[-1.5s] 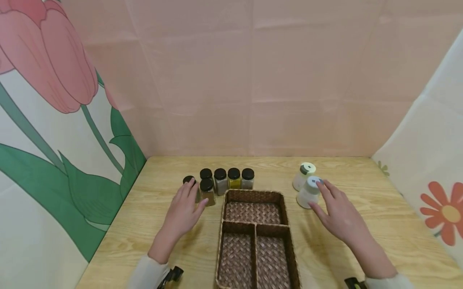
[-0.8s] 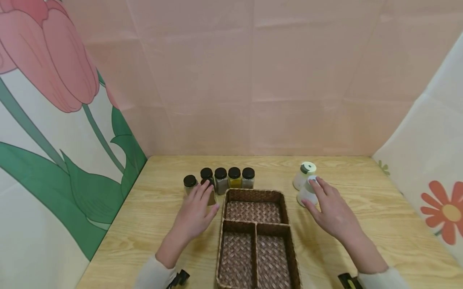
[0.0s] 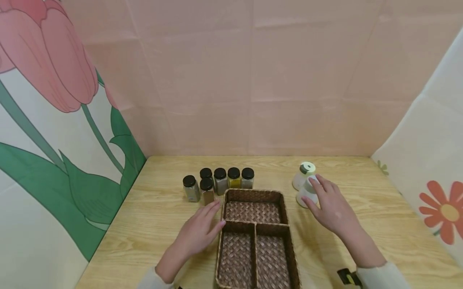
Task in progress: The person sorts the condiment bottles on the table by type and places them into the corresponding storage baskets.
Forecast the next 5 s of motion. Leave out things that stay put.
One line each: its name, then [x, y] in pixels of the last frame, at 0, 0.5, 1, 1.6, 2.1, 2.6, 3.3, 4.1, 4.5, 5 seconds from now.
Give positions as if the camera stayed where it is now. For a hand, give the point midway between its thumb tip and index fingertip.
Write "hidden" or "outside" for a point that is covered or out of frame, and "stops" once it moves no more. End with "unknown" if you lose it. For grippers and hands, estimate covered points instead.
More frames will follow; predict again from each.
white shaker with blue lid: [308, 193] [308, 193] [308, 193] [308, 193] [308, 193] [308, 193] [310, 194] [305, 190] [299, 188] [288, 187]
left hand: [235, 211] [239, 218] [241, 221] stops
right hand: [318, 188] [320, 185] [320, 183] [318, 182] [317, 182] [318, 183] [319, 183] [316, 179] [310, 179] [299, 178]

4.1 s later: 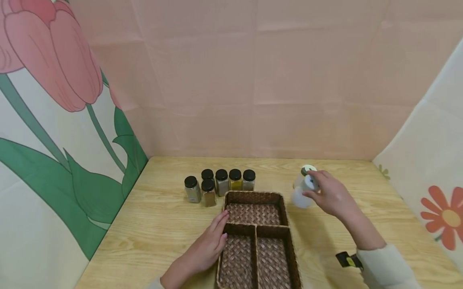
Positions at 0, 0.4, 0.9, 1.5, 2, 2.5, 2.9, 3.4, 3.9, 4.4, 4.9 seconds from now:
white shaker with blue lid: [305, 192] [299, 190] [288, 189] [269, 193] [256, 196] [247, 199] [243, 201] [241, 204] [239, 207] stops
right hand: [317, 182] [311, 181] [299, 180] [278, 185] [264, 188] [255, 192] [249, 195] [246, 199] [246, 206] stops

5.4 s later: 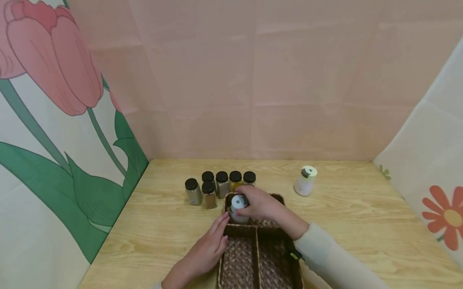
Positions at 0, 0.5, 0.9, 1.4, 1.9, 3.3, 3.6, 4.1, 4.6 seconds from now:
right hand: [247, 201] [266, 183] [286, 177] [301, 176] [313, 174] [327, 173] [326, 174] [323, 175] [321, 176]

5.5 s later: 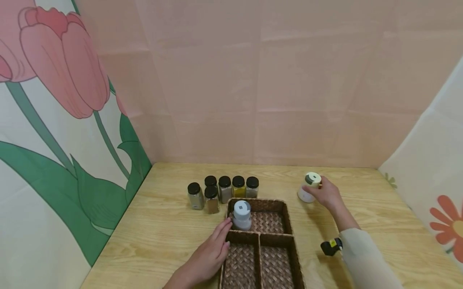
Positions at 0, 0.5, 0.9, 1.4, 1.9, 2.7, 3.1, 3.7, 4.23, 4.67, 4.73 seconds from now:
white shaker with green lid: [310, 187] [309, 185] [309, 182] [308, 180] [304, 179] [295, 184] [290, 188] [284, 191] [279, 196] [277, 199] [277, 200]
right hand: [321, 182] [321, 179] [321, 176] [318, 174] [314, 175] [305, 181] [299, 185] [293, 189] [287, 194] [285, 198] [284, 198]

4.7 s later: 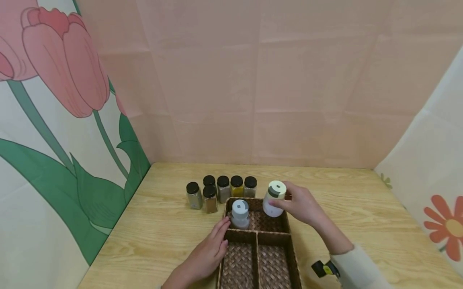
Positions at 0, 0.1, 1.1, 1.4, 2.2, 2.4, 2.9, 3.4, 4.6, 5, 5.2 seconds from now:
white shaker with green lid: [274, 198] [274, 199] [269, 207] [269, 209] [268, 212] stops
right hand: [282, 197] [282, 197] [278, 205] [277, 207] [277, 210] [277, 210] [277, 211] [276, 212] [277, 215] [277, 213] [276, 207]

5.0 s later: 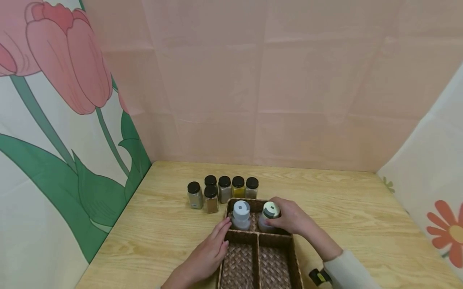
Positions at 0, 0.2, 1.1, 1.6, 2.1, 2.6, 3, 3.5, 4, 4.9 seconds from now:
black-lidded jar of gray spice: [252, 188] [252, 188] [252, 188] [252, 188] [252, 188] [252, 187] [252, 188] [254, 188] [259, 180] [262, 179]
right hand: [278, 214] [277, 209] [276, 185] [269, 183] [264, 186] [263, 189] [264, 190] [267, 189] [272, 182] [273, 178]

